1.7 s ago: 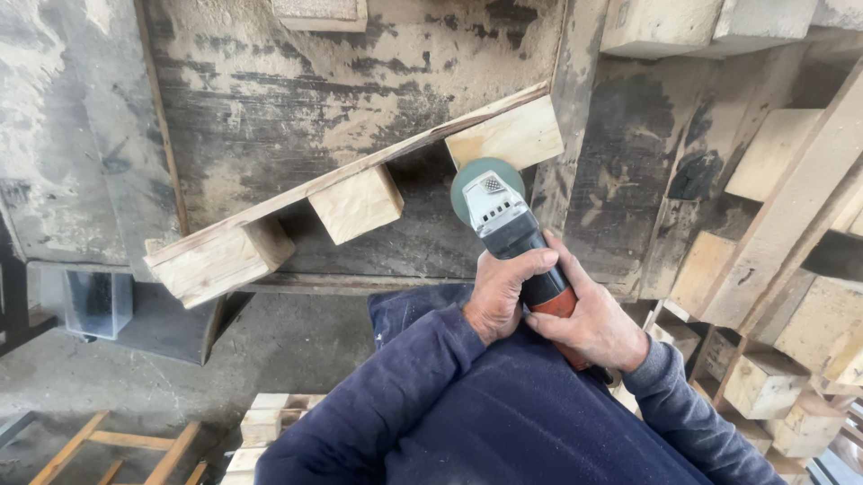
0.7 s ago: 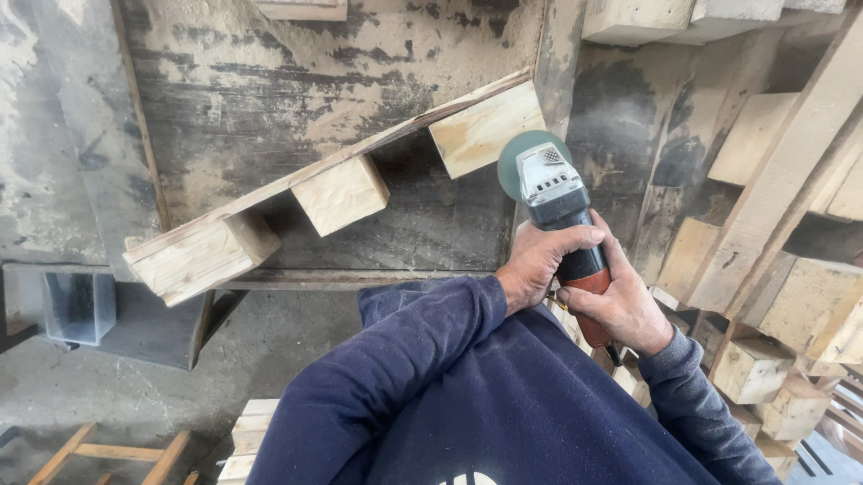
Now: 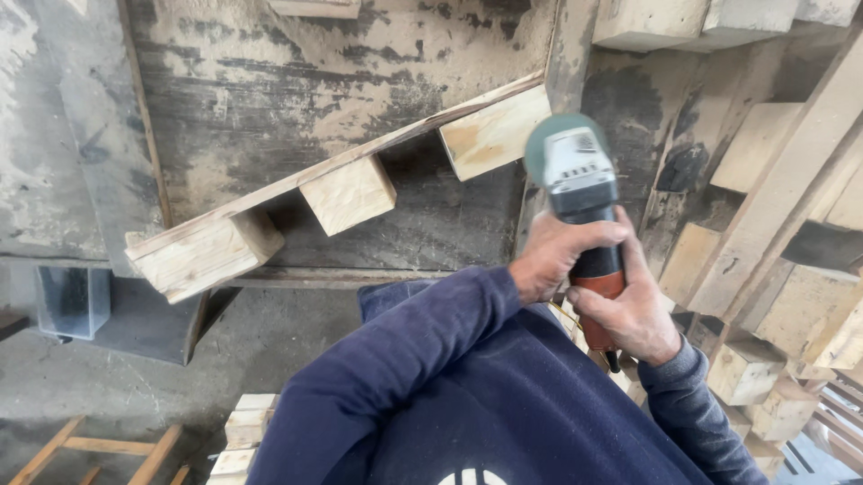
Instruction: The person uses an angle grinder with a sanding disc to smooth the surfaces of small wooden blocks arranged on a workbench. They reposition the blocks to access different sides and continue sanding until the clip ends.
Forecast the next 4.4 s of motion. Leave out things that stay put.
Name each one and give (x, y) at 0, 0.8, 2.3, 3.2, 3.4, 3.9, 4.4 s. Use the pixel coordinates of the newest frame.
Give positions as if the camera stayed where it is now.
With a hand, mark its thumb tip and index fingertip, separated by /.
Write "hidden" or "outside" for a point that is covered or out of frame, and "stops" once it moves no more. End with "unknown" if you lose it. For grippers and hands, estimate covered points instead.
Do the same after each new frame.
angle grinder with sanding disc: (585, 212) (525, 225) (498, 210) (505, 214) (501, 217) (502, 199) (513, 191)
left hand: (615, 231)/(608, 212) (552, 235)/(551, 220) (524, 215)/(524, 201) (533, 223)/(534, 208) (528, 226)/(530, 212) (529, 207)/(530, 193) (544, 197)/(543, 184)
right hand: (572, 292)/(618, 210) (532, 298)/(561, 209) (512, 284)/(533, 191) (518, 290)/(542, 198) (515, 293)/(536, 201) (515, 276)/(537, 183) (527, 267)/(547, 175)

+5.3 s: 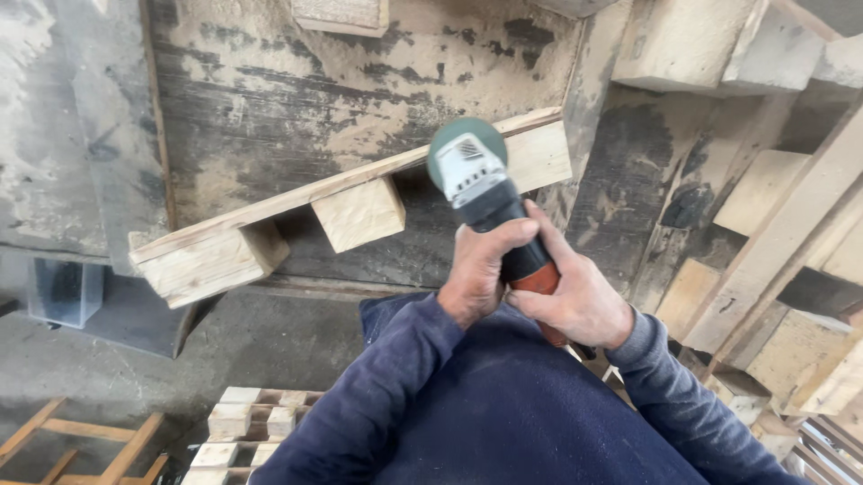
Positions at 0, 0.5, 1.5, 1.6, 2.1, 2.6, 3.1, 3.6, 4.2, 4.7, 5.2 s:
angle grinder with sanding disc: (499, 218) (513, 211) (673, 203) (659, 201) (598, 241) (546, 278) (610, 258) (625, 214) (578, 291) (458, 304) (488, 307)
wooden plank with three blocks: (355, 205) (355, 205) (355, 205) (355, 205) (355, 205) (355, 205) (355, 205) (355, 205) (355, 205) (355, 205) (348, 182)
left hand: (529, 228)/(526, 210) (540, 218)/(540, 204) (710, 214)/(700, 203) (700, 221)/(689, 207) (633, 253)/(624, 235) (580, 289)/(572, 272) (642, 277)/(632, 259) (660, 233)/(648, 218) (600, 326)/(593, 304) (406, 306)/(414, 277) (371, 225)/(353, 144)
right hand: (517, 296)/(537, 197) (528, 287)/(550, 192) (649, 274)/(702, 200) (642, 282)/(689, 206) (592, 317)/(627, 232) (559, 353)/(579, 260) (604, 332)/(639, 254) (611, 294)/(652, 217) (541, 345)/(568, 307) (426, 328)/(463, 285) (448, 333)/(486, 293)

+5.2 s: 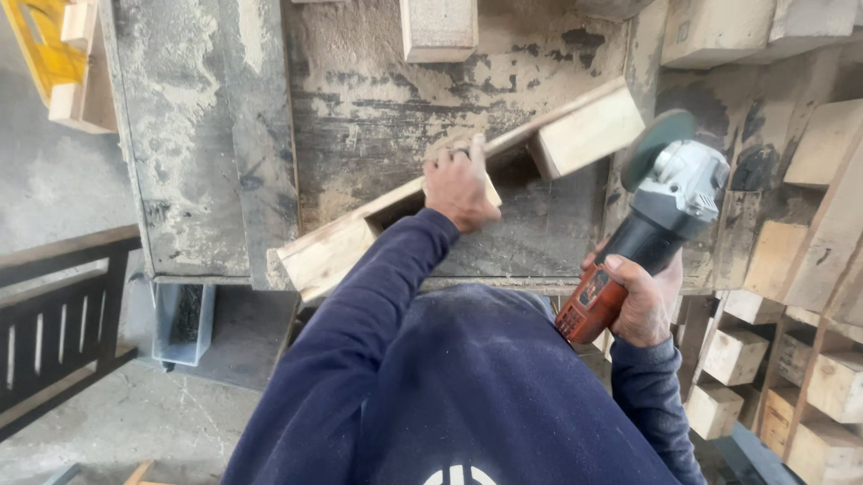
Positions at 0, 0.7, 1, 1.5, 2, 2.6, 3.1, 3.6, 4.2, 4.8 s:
angle grinder with sanding disc: (649, 232) (690, 227) (696, 230) (674, 236) (636, 230) (612, 221) (627, 220) (619, 239) (701, 261) (795, 223)
wooden plank with three blocks: (458, 183) (382, 86) (422, 127) (425, 124) (446, 169) (473, 173) (476, 179) (491, 166) stops
left hand: (494, 209)/(474, 140) (383, 127)/(329, 96) (472, 261)/(463, 260) (451, 136)/(413, 86) (459, 200)/(432, 141) (478, 196)/(461, 144) (478, 200)/(463, 148) (491, 178)/(482, 134) (546, 197)/(515, 109) (600, 142)/(594, 82)
right hand: (617, 259)/(638, 226) (655, 257)/(662, 227) (663, 260)/(667, 227) (644, 270)/(649, 232) (612, 268)/(625, 222) (592, 261)/(594, 229) (610, 249)/(608, 221) (610, 273)/(609, 242) (669, 285)/(669, 263) (766, 247)/(763, 222)

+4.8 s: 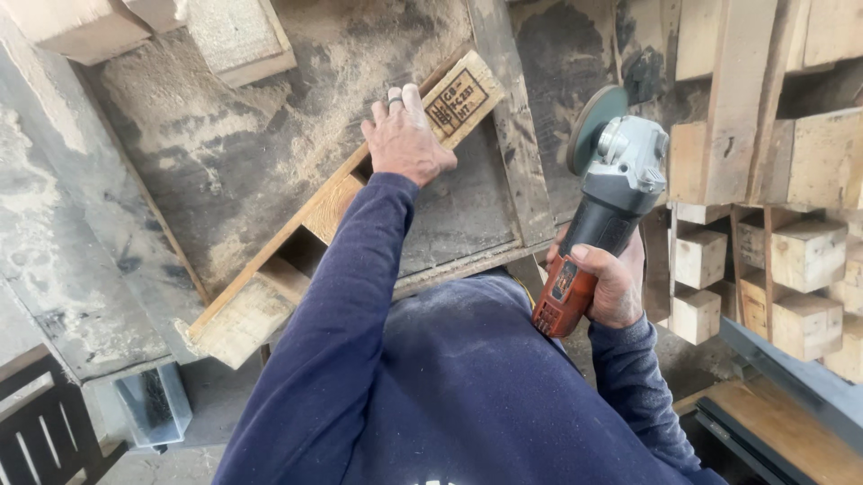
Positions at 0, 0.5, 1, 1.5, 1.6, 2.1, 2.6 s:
angle grinder with sanding disc: (604, 216) (527, 189) (340, 292) (254, 375) (245, 379) (241, 390) (239, 391)
wooden plank with three blocks: (343, 205) (313, 215) stops
left hand: (440, 155)/(410, 97) (453, 215)/(427, 195) (348, 315)/(346, 270) (259, 388)/(265, 359) (252, 393)/(260, 365) stops
right hand: (578, 251)/(583, 216) (509, 238)/(512, 184) (369, 331)/(354, 263) (305, 435)/(276, 348) (298, 441)/(273, 351) (285, 451)/(256, 359) (280, 454)/(253, 363)

